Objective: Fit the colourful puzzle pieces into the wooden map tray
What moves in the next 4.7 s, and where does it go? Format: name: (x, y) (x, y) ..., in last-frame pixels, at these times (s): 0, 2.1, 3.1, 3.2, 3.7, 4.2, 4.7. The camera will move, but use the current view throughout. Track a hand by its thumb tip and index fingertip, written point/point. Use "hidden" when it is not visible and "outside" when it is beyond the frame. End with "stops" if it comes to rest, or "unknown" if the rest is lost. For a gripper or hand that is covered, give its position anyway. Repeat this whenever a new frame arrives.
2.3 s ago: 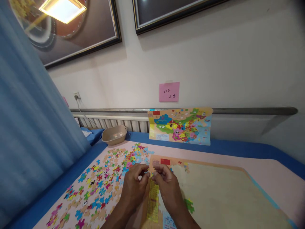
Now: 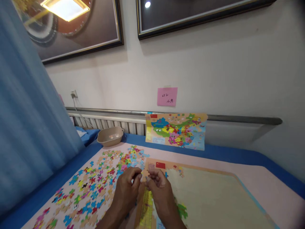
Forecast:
small beige puzzle piece: (144, 179) (139, 186) (157, 172) stops
left hand: (138, 174)/(142, 175) (135, 184)/(135, 188) (148, 208)/(152, 206) (148, 208)/(152, 206) (149, 210)/(152, 209) stops
right hand: (146, 177)/(147, 174) (144, 192)/(141, 187) (161, 174)/(159, 174) (160, 174)/(159, 175) (160, 174)/(160, 176) (163, 181)/(156, 178) (160, 180)/(157, 182)

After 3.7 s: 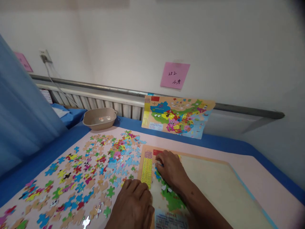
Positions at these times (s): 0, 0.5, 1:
right hand: (158, 162)/(158, 164) (161, 169)/(154, 166) (159, 168)/(155, 170)

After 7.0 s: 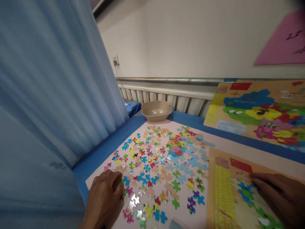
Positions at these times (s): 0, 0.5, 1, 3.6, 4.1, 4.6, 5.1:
left hand: (118, 180)/(123, 177) (119, 180)/(123, 180) (121, 179)/(123, 181) (104, 183)/(107, 182) (104, 184)/(107, 184) (132, 210)/(136, 203) (143, 213)/(146, 212)

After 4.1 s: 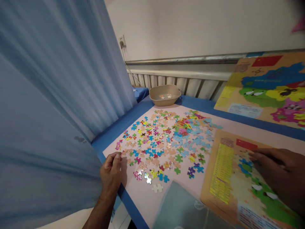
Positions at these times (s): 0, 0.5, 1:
left hand: (119, 153)/(121, 154) (142, 171)/(145, 168) (151, 176)/(153, 175)

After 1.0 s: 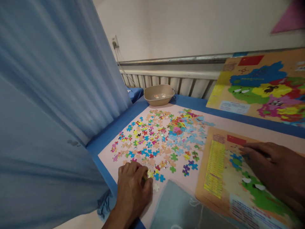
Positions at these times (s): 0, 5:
left hand: (147, 176)/(149, 175) (144, 174)/(145, 168)
right hand: (242, 148)/(240, 148) (254, 148)/(244, 150)

